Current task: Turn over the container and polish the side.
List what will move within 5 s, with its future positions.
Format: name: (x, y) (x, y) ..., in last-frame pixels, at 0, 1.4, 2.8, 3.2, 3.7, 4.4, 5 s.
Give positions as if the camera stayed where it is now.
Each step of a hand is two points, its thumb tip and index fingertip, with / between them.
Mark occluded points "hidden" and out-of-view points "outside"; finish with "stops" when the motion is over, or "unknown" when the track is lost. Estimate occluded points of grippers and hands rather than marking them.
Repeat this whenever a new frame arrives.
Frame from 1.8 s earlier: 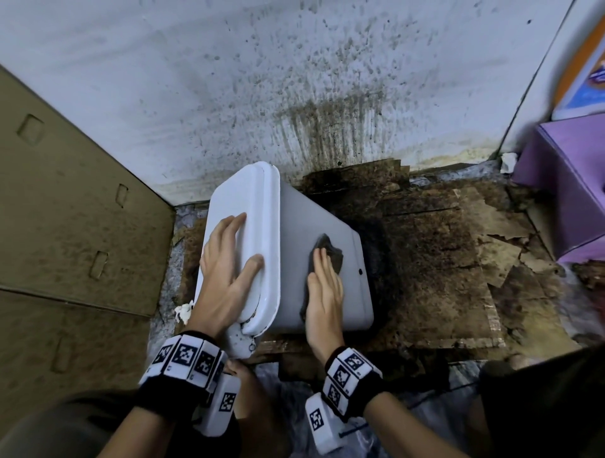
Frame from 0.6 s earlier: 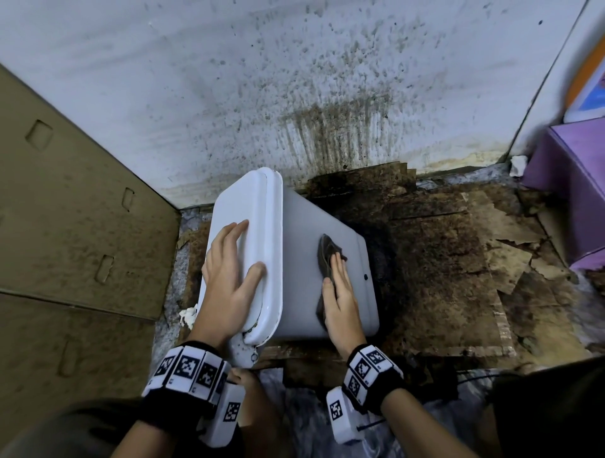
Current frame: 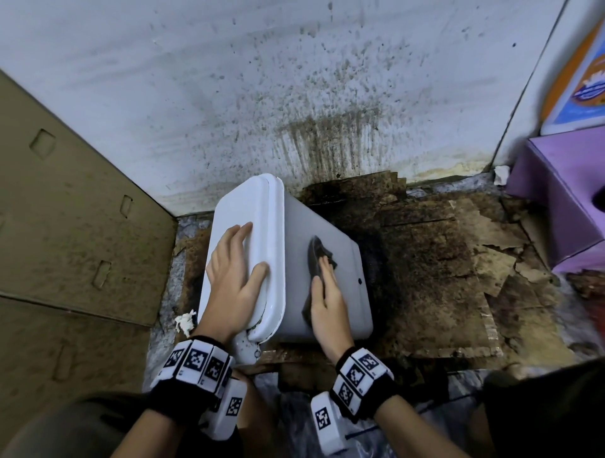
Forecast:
grey pedal bin with white lid: (285, 264) (327, 268) (323, 265) (322, 268) (334, 270) (319, 257) (337, 258)
dark folded sandpaper: (317, 269) (369, 244) (383, 205) (385, 198) (423, 234) (401, 200) (449, 238)
left hand: (263, 263)/(252, 224) (307, 253)/(287, 254) (292, 249)/(257, 228) (288, 271)/(263, 288) (284, 250)/(267, 251) (261, 257)/(233, 277) (269, 224)/(225, 231)
right hand: (318, 278)/(321, 256) (339, 251)/(379, 197) (358, 199)/(392, 173) (356, 187)/(371, 164) (402, 220)/(438, 201) (381, 188)/(388, 178) (428, 218)/(445, 203)

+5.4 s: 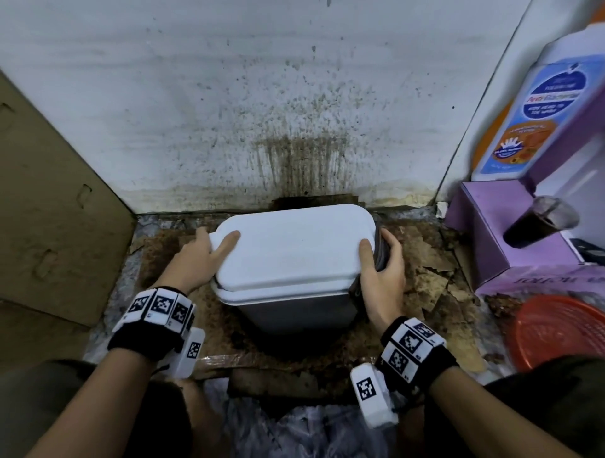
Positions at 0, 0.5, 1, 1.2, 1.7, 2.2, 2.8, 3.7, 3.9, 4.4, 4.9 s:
grey pedal bin with white lid: (296, 267) (289, 265) (238, 265) (237, 266) (230, 265) (240, 256) (236, 252) (239, 252) stops
dark folded sandpaper: (379, 258) (367, 257) (309, 244) (308, 242) (307, 236) (281, 221) (309, 250) (316, 254) (304, 246) (291, 234) (316, 249)
left hand: (239, 229)/(211, 242) (275, 235)/(257, 213) (293, 235)/(273, 202) (294, 241)/(274, 205) (284, 240)/(269, 205) (250, 226)/(239, 195) (226, 221)/(219, 192) (229, 221)/(223, 193) (227, 220)/(222, 191) (237, 221)/(228, 192) (244, 217)/(237, 189)
right hand: (367, 238)/(382, 227) (369, 237)/(369, 223) (319, 239)/(308, 221) (317, 238)/(307, 219) (319, 221)/(310, 204) (282, 230)/(280, 205) (308, 252)/(307, 234) (316, 258)/(316, 241) (304, 247)/(304, 229) (294, 241)/(290, 219) (318, 253)/(317, 235)

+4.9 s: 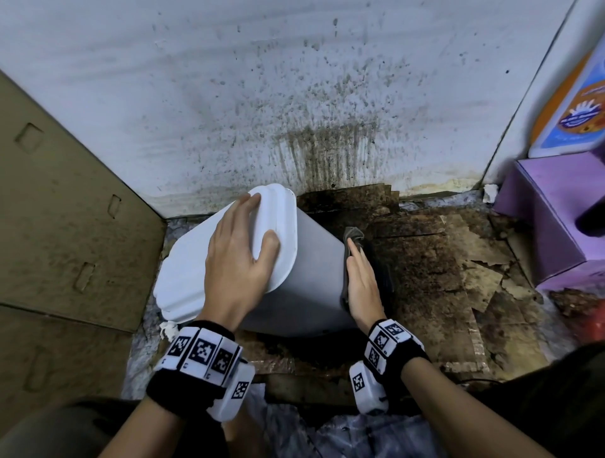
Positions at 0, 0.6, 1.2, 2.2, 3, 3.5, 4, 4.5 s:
dark folded sandpaper: (350, 253) (325, 244) (291, 224) (299, 228) (325, 240) (336, 250) (335, 250) (331, 241)
left hand: (268, 230)/(258, 197) (258, 234)/(247, 202) (259, 233)/(249, 203) (263, 236)/(254, 204) (265, 232)/(255, 202) (264, 233)/(255, 201) (255, 232)/(247, 200) (267, 239)/(257, 203)
right hand: (352, 257)/(349, 237) (329, 251)/(323, 225) (296, 235)/(291, 204) (305, 236)/(300, 208) (330, 248)/(325, 223) (345, 268)/(338, 242) (339, 261)/(336, 236) (333, 242)/(329, 223)

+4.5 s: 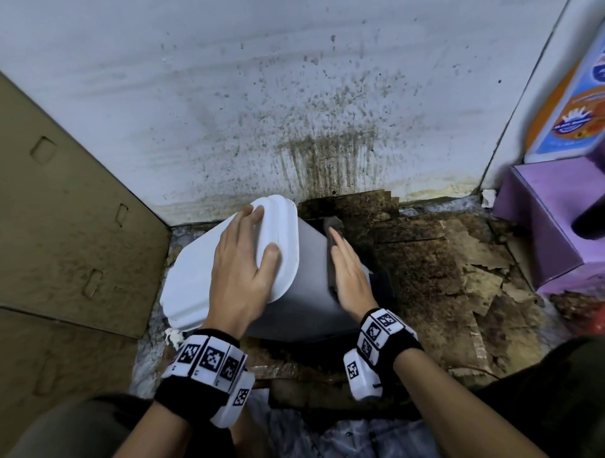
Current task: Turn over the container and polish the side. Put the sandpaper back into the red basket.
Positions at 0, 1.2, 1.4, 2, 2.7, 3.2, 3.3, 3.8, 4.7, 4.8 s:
grey pedal bin with white lid: (275, 272) (281, 274) (296, 277) (327, 279) (324, 279) (322, 279) (321, 280) (325, 271) stops
dark folded sandpaper: (332, 246) (345, 218) (371, 220) (417, 243) (406, 282) (409, 242) (408, 245) (401, 302) (383, 288) (382, 286)
left hand: (270, 244)/(261, 210) (312, 228)/(314, 199) (319, 231)/(313, 200) (270, 262)/(230, 274) (266, 238)/(231, 233) (284, 260)/(268, 274) (293, 267)/(280, 274) (286, 241)/(276, 246) (293, 256)/(287, 245) (289, 255)/(286, 243)
right hand: (334, 247)/(330, 228) (349, 215)/(338, 194) (358, 223)/(362, 198) (386, 239)/(409, 208) (383, 271)/(419, 246) (381, 228)/(386, 217) (380, 233)/(385, 219) (374, 285)/(403, 265) (367, 277)/(381, 254) (371, 275)/(380, 256)

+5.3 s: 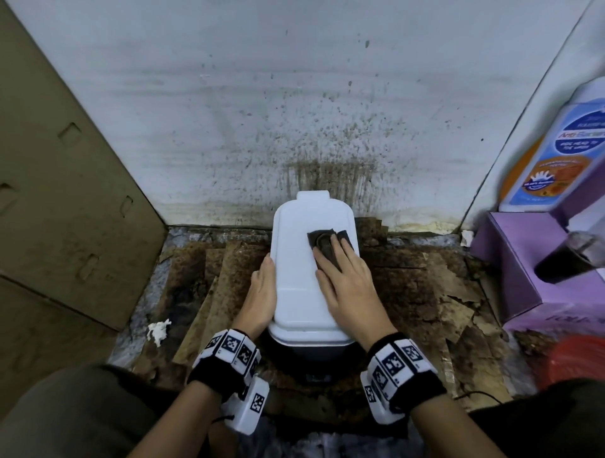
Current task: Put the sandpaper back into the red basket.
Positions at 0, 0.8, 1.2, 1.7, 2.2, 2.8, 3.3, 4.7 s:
grey pedal bin with white lid: (312, 281) (315, 278) (314, 278) (315, 269) stops
dark folded sandpaper: (329, 250) (303, 245) (299, 285) (319, 292) (320, 301) (446, 264) outside (590, 428)
left hand: (270, 251)/(274, 249) (256, 254)/(279, 251) (259, 240)/(296, 261) (307, 261)/(282, 252) (302, 259)/(288, 257) (413, 227)/(406, 212) outside (570, 392)/(566, 376)
right hand: (325, 269)/(320, 246) (299, 271)/(294, 243) (311, 280)/(297, 247) (349, 299)/(360, 285) (334, 320)/(348, 320) (475, 268)/(469, 257) outside outside

